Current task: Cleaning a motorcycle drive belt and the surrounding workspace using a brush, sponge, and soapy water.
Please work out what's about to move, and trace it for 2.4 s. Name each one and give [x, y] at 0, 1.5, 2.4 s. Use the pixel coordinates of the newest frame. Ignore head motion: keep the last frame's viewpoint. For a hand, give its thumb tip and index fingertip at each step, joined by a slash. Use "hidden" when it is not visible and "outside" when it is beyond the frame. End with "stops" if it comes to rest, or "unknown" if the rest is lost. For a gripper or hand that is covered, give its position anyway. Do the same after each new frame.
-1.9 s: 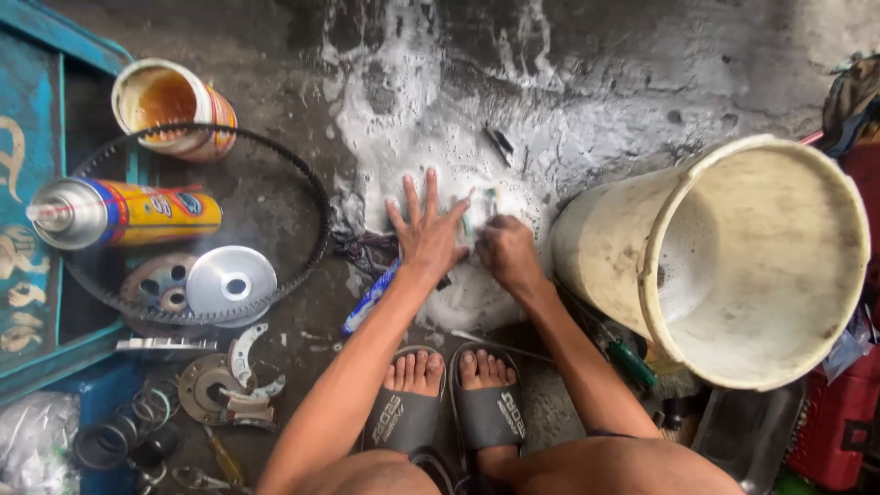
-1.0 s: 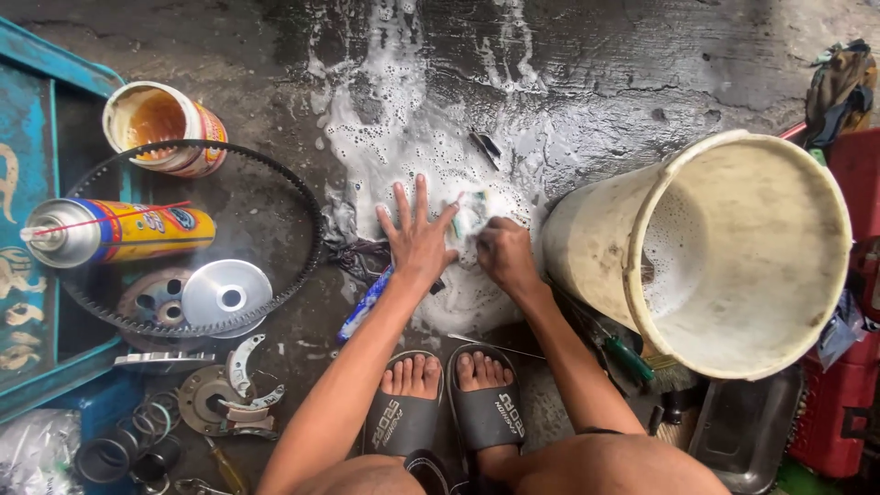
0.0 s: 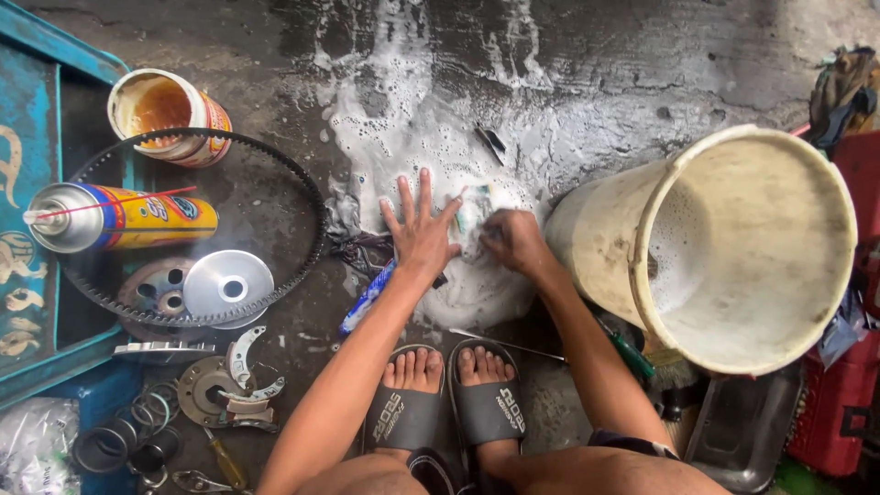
right hand: [482, 230]/[482, 225] [478, 229]/[486, 228] [473, 254]/[479, 249]

